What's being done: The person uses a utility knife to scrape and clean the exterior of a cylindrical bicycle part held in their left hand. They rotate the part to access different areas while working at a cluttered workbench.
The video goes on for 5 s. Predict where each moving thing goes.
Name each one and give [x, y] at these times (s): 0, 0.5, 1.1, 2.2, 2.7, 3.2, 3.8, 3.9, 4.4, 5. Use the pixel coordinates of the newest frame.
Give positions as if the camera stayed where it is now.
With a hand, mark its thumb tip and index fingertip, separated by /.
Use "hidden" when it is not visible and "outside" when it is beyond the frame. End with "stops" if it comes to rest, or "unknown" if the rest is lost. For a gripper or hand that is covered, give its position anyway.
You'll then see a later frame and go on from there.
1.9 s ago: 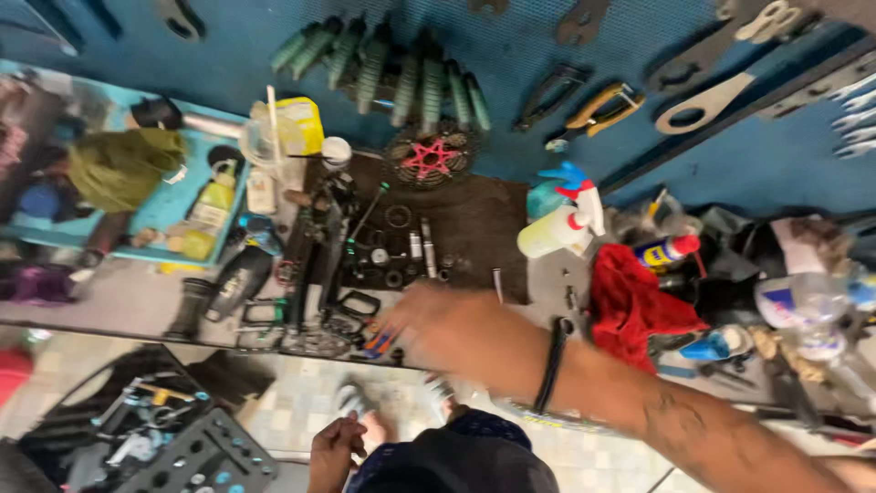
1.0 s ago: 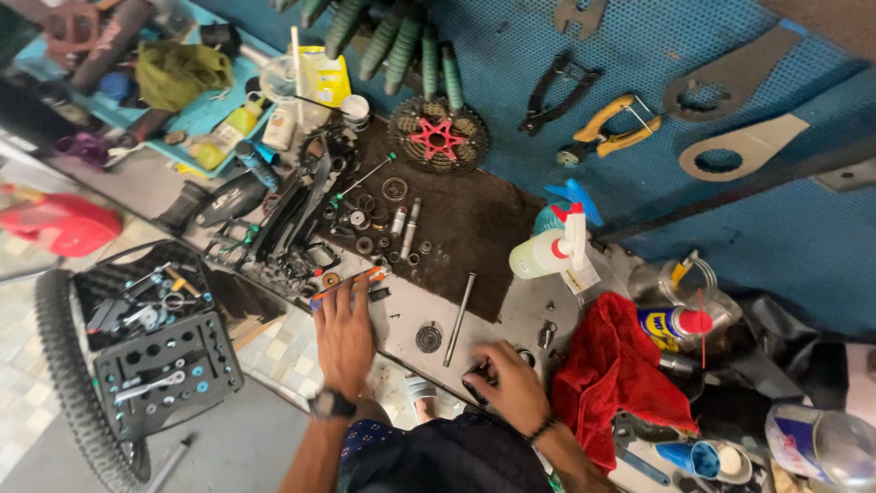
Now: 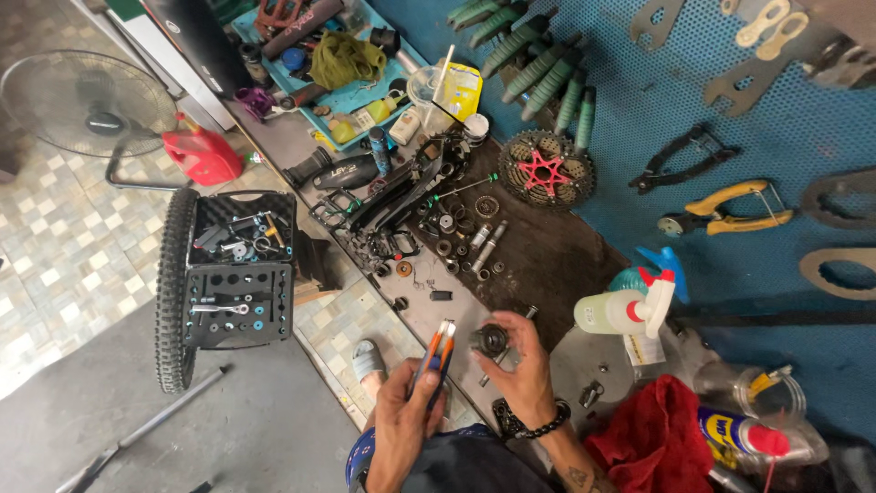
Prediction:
orange and blue utility knife: [434, 360] [448, 402] [445, 405] [433, 373] [434, 374] [438, 369] [435, 367] [434, 367] [430, 370] [435, 389]
dark cylindrical freehub body: [490, 341] [492, 349] [494, 363] [465, 364] [463, 364] [462, 366] [463, 363] [462, 363] [457, 360] [452, 371]
left hand: [433, 371]/[443, 377] [448, 428]/[440, 392] [452, 422]/[444, 392] [435, 384]/[430, 374] [436, 389]/[430, 375] [441, 386]/[437, 370] [440, 381]/[433, 369] [438, 380]/[430, 367] [432, 381]/[426, 379] [432, 381]/[430, 408]
right hand: [475, 355]/[493, 317] [489, 360]/[497, 321] [492, 369]/[492, 337] [467, 371]/[465, 339] [468, 371]/[465, 339] [467, 371]/[462, 340] [464, 371]/[463, 341] [464, 370]/[464, 341] [466, 367]/[461, 336] [469, 374]/[454, 351]

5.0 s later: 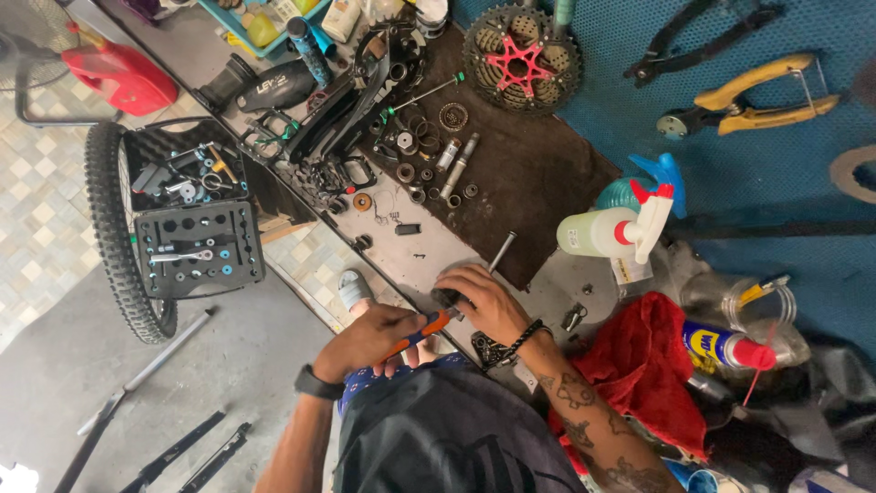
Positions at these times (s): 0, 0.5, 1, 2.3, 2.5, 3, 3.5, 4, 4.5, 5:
orange and blue utility knife: [419, 333] [393, 300] [400, 296] [377, 288] [372, 289] [393, 305] [418, 330] [423, 331] stops
dark cylindrical freehub body: [449, 296] [445, 292] [425, 298] [416, 288] [420, 290] [457, 294] [466, 280] [468, 285] stops
left hand: [420, 318]/[422, 345] [386, 281]/[412, 283] [435, 311]/[400, 287] [387, 291]/[374, 279] [381, 297]/[365, 277] [398, 315]/[390, 297] [422, 341]/[415, 316] [431, 338]/[422, 315] stops
right hand: [461, 304]/[442, 282] [453, 308]/[445, 278] [431, 313]/[420, 281] [428, 318]/[423, 269] [419, 312]/[417, 271] [451, 304]/[459, 278] [467, 295]/[475, 273] [476, 290]/[473, 281] [475, 292]/[474, 285] [471, 296]/[472, 284]

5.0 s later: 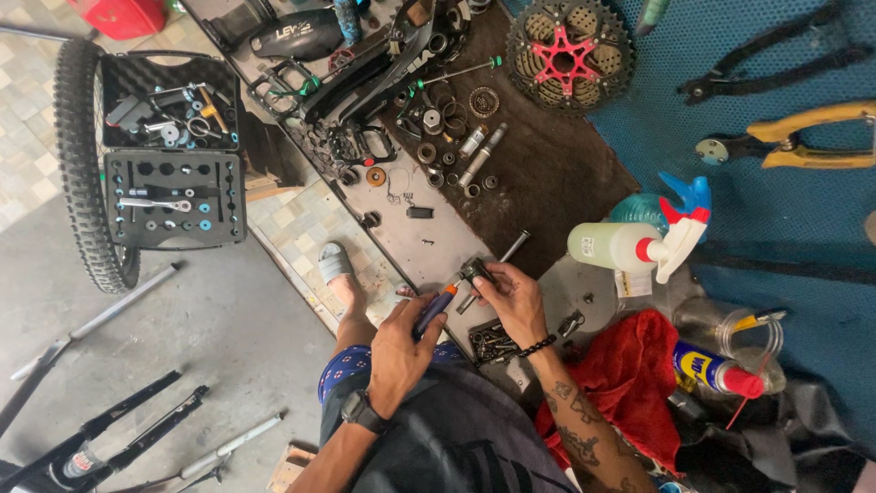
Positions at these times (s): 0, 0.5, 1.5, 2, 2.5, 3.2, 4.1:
orange and blue utility knife: [434, 310] [432, 301] [432, 313] [430, 310] [428, 318] [429, 318] [407, 297]
left hand: [443, 315]/[436, 293] [436, 311]/[424, 279] [440, 321]/[430, 295] [435, 321]/[426, 289] [438, 325]/[430, 299] [439, 322]/[430, 296] [415, 306]/[408, 291]

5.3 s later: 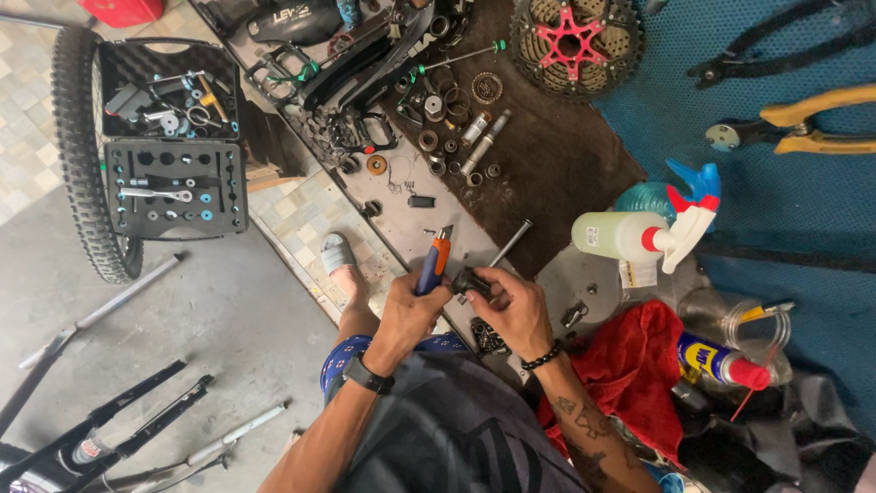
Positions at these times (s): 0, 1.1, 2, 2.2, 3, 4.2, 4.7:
orange and blue utility knife: [434, 262] [427, 258] [418, 225] [416, 228] [395, 240] [419, 301] [425, 314]
dark cylindrical freehub body: [471, 283] [477, 288] [489, 276] [470, 286] [449, 283] [466, 270] [473, 278]
left hand: [445, 289]/[447, 292] [445, 282]/[445, 291] [428, 249]/[428, 254] [428, 251]/[432, 254] [410, 267]/[422, 261] [423, 313]/[413, 300] [432, 320]/[435, 292]
right hand: [470, 294]/[477, 271] [478, 299]/[482, 280] [487, 290]/[496, 267] [463, 296]/[469, 270] [442, 256]/[444, 246] [460, 286]/[474, 256] [465, 290]/[482, 266]

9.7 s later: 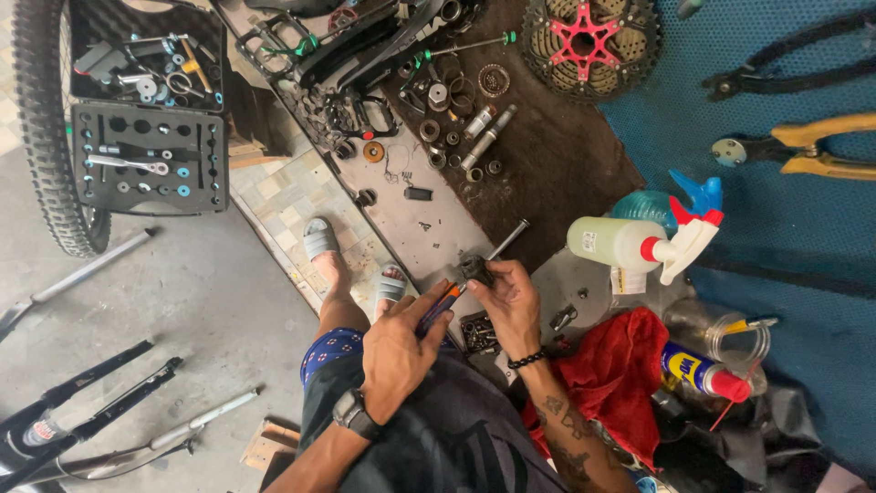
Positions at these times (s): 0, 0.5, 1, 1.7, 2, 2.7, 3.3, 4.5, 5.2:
orange and blue utility knife: [437, 310] [437, 308] [431, 263] [418, 260] [418, 260] [418, 260] [418, 260] [428, 262] [418, 300]
dark cylindrical freehub body: [475, 268] [475, 268] [483, 276] [463, 290] [464, 294] [462, 295] [463, 294] [494, 264] [473, 256]
left hand: [445, 317]/[441, 281] [446, 322]/[446, 300] [437, 283]/[445, 249] [471, 308]/[458, 310] [475, 313]/[452, 321] [474, 313]/[452, 327] [473, 310]/[450, 327] [419, 275]/[431, 238] [424, 308]/[423, 281]
right hand: [472, 285]/[484, 268] [475, 283]/[485, 267] [497, 285]/[495, 273] [483, 290]/[486, 280] [487, 298]/[488, 288] [483, 300]/[488, 289] [488, 300]/[489, 288] [478, 272]/[493, 235] [461, 270]/[474, 236]

